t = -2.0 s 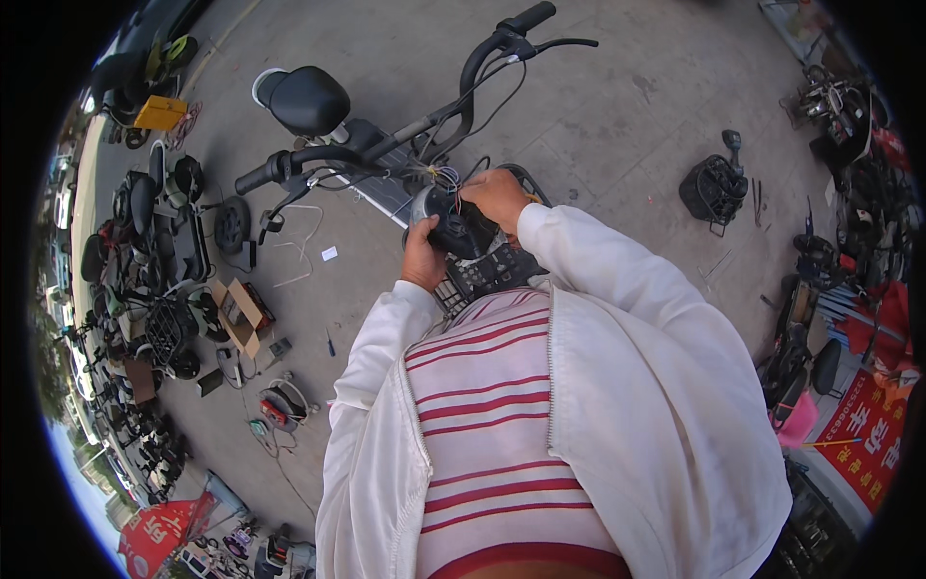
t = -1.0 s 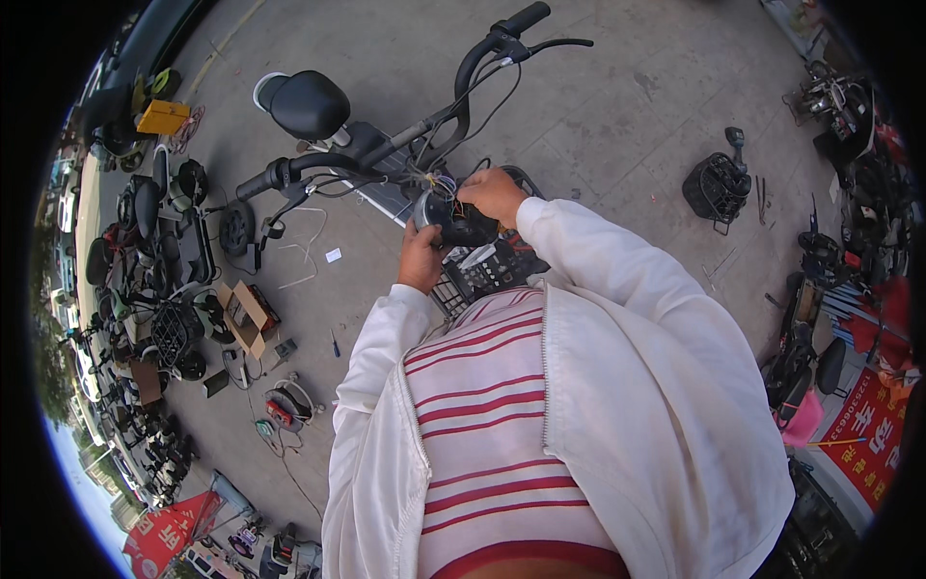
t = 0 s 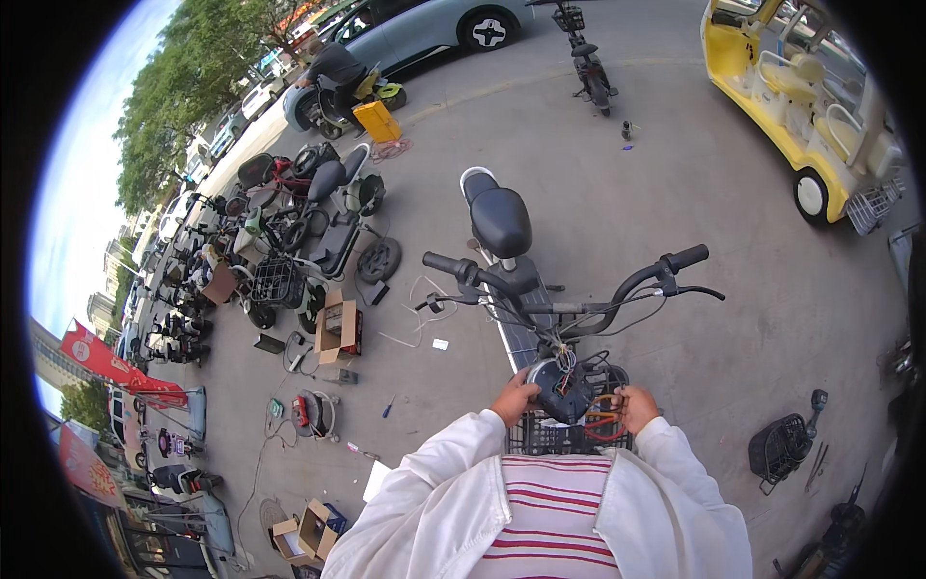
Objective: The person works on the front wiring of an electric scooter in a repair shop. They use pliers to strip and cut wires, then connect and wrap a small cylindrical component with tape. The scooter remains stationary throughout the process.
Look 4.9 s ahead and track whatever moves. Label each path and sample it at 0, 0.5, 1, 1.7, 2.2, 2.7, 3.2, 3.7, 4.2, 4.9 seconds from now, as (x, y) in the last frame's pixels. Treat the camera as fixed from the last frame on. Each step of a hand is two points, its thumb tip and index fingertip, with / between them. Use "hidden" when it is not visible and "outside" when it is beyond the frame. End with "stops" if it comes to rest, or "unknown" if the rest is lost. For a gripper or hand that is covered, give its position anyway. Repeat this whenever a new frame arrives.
small round coil component with bracket and wire: hidden hidden hidden hidden hidden (397, 507) (397, 507) (397, 507) (397, 507) (388, 532)
long black cable: (619, 385) (672, 400) (703, 405) (646, 388) (585, 428) hidden hidden hidden hidden hidden
scooter headlight housing: (558, 389) (559, 384) (561, 379) (566, 378) (569, 371) stops
left hand: (537, 388)/(538, 369) (539, 386)/(542, 368) (541, 390)/(539, 370) (549, 390)/(536, 376) (512, 442)/(505, 432) outside outside outside outside outside
right hand: (622, 389)/(617, 391) (664, 400)/(650, 396) (724, 405)/(714, 398) (624, 406)/(615, 411) (573, 466)/(575, 462) (565, 467)/(563, 458) (556, 453)/(563, 440) (495, 483)/(485, 467) (379, 526)/(378, 523) (396, 538)/(402, 537)

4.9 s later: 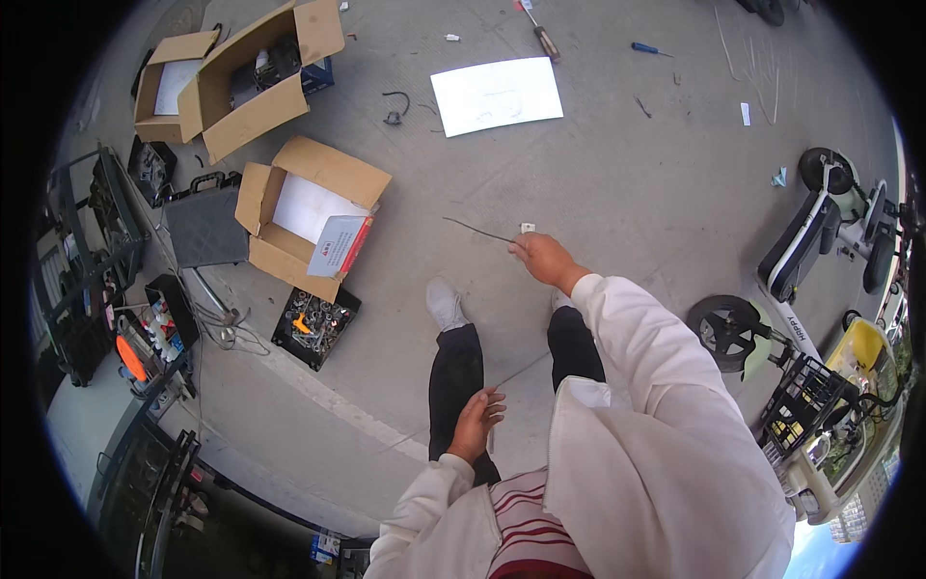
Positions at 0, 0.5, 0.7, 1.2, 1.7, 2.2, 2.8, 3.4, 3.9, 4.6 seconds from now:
orange-handled scissors: (808, 444) (808, 444) (808, 444) (808, 444) (808, 444) (808, 444) (792, 510) (798, 537) stops
small round coil component with bracket and wire: (527, 233) outside outside outside (822, 535) (784, 557) (782, 553) (790, 542) stops
long black cable: hidden (793, 574) (797, 551) (801, 507) (800, 477) hidden hidden hidden hidden hidden
left hand: (483, 393)/(494, 385) outside/(752, 571) outside outside unknown
right hand: (512, 247)/(517, 250) (653, 576)/(638, 561) outside/(663, 578) (737, 533)/(738, 524) (786, 473)/(791, 468) (796, 437)/(799, 431) (777, 506)/(781, 499) (787, 540)/(797, 523) stops

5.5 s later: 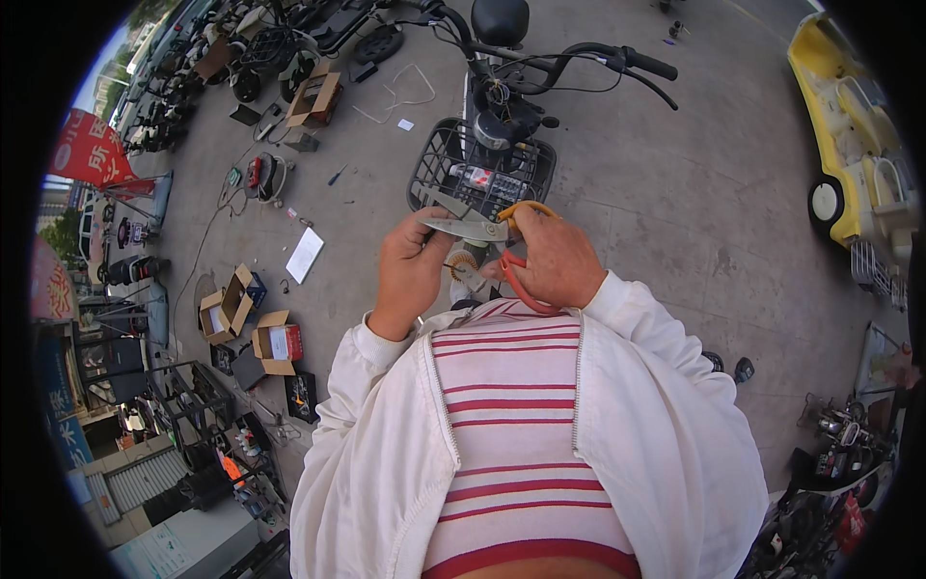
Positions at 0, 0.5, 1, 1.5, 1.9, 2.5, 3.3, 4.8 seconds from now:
orange-handled scissors: (501, 233) (495, 239) (502, 262) (559, 231) (554, 252) (605, 237) (564, 254) (571, 236)
small round coil component with bracket and wire: (463, 268) (463, 262) (480, 263) (498, 263) (513, 264) (492, 269) (499, 288) (516, 263)
left hand: (451, 230)/(455, 222) (457, 238)/(451, 231) (485, 250)/(464, 249) (515, 238)/(487, 251) (486, 210)/(487, 201) (487, 218)/(486, 214) (506, 225)/(505, 219) (510, 235)/(516, 243)
right hand: (486, 274)/(520, 231) (480, 278)/(514, 240) (486, 284)/(493, 263) (548, 244)/(535, 251) (539, 272)/(556, 269) (626, 242)/(565, 268) (536, 270)/(545, 265) (534, 242)/(538, 241)

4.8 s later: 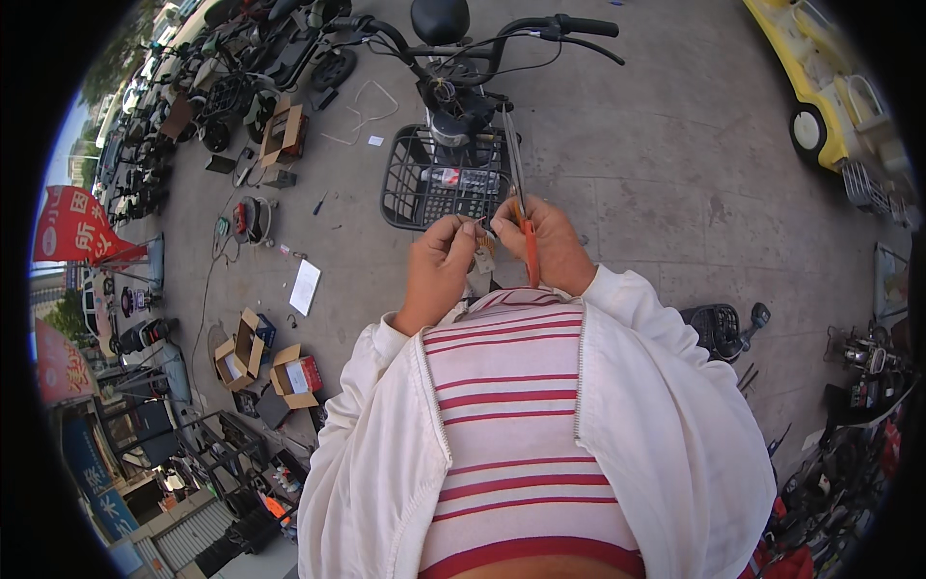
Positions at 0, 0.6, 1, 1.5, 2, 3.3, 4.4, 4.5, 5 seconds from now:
orange-handled scissors: (524, 214) (501, 245) (501, 251) (501, 258) (542, 210) (512, 253) (566, 206) (580, 203) (555, 216)
small round coil component with bracket and wire: (482, 253) (461, 249) (462, 263) (458, 252) (490, 261) (459, 278) (469, 273) (466, 266) (421, 192)
left hand: (470, 227)/(480, 234) (436, 221)/(443, 225) (439, 227)/(442, 230) (436, 225)/(442, 228) (447, 230)/(459, 232) (454, 240)/(453, 236) (416, 236)/(418, 231) (393, 217)/(396, 212) (377, 154)/(377, 149)
right hand: (494, 229)/(499, 227) (488, 276)/(518, 257) (487, 280)/(521, 264) (496, 272)/(521, 296) (538, 222)/(510, 251) (495, 285)/(532, 257) (581, 203)/(547, 242) (580, 204)/(555, 236) (534, 223)/(532, 236)

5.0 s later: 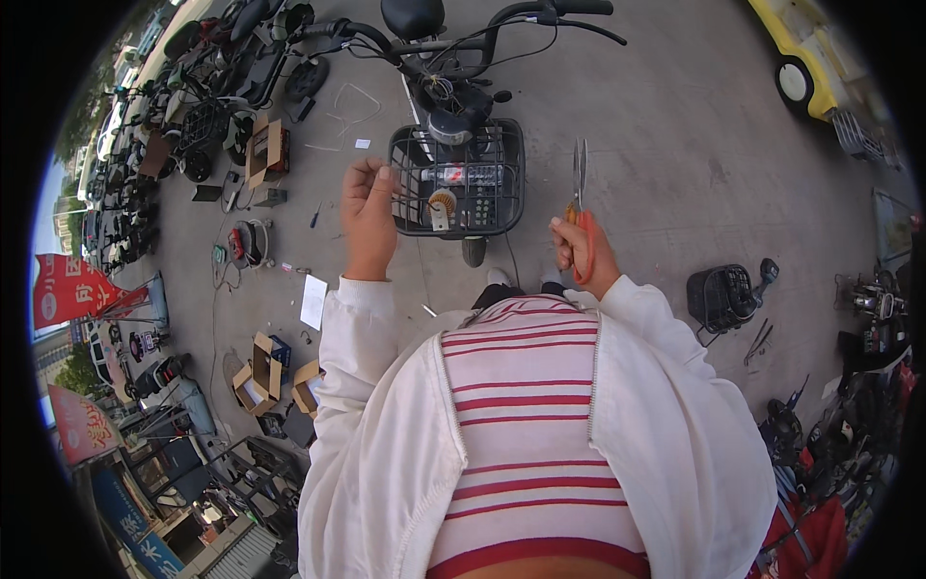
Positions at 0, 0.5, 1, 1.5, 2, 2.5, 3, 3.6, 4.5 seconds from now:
orange-handled scissors: (577, 210) (531, 249) (580, 254) (574, 225) (539, 200) (543, 238) (524, 230) (529, 232) (524, 221)
small round coil component with bracket and wire: (441, 206) (443, 179) (449, 182) (444, 183) (429, 182) stops
long black cable: hidden (516, 251) (554, 235) (535, 214) (515, 210) (495, 179) (496, 189) stops
left hand: (387, 171)/(385, 165) (375, 174)/(376, 171) (343, 191)/(349, 192) (342, 206)/(341, 203) (509, 262)/(521, 252) (485, 189)/(495, 182) (486, 202)/(485, 202) (487, 203)/(486, 201) (481, 195)/(486, 192)
right hand: (557, 220)/(556, 233) (514, 259)/(518, 263) (561, 262)/(564, 261) (553, 235)/(546, 239) (526, 206)/(524, 227) (521, 261)/(561, 240) (494, 248)/(539, 236) (499, 253)/(544, 232) (492, 247)/(542, 232)

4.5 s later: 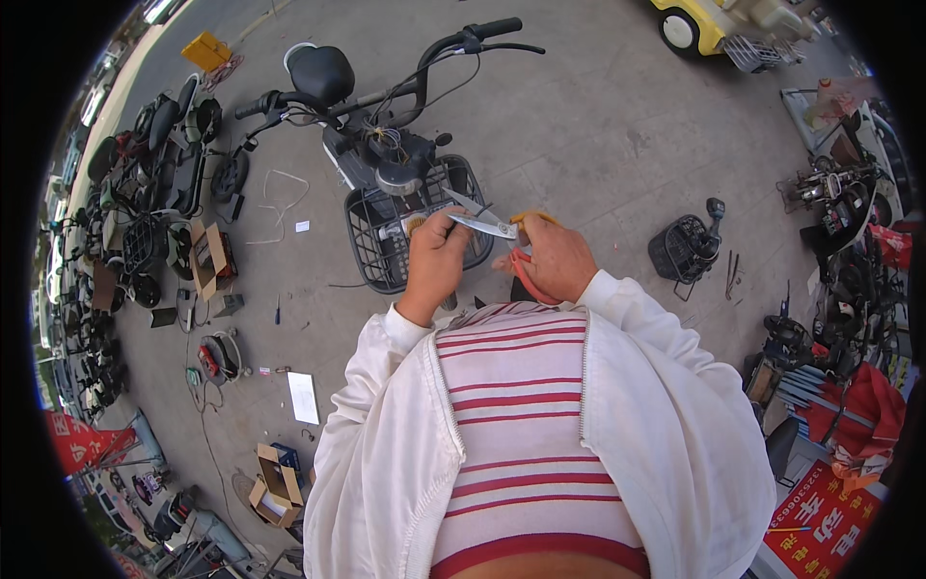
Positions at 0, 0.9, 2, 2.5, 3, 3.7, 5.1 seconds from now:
orange-handled scissors: (514, 234) (503, 238) (511, 231) (512, 232) (505, 237) (523, 210) (522, 190)
left hand: (468, 224)/(470, 219) (489, 221)/(467, 226) (480, 208)/(475, 209) (490, 213)/(481, 214) (497, 217)/(474, 222) (484, 206)/(462, 221) (480, 210)/(481, 210)
right hand: (495, 267)/(531, 240) (493, 246)/(503, 265) (498, 247)/(523, 243) (498, 248)/(524, 241) (496, 249)/(509, 253) (519, 207)/(509, 243) (501, 209)/(507, 217)

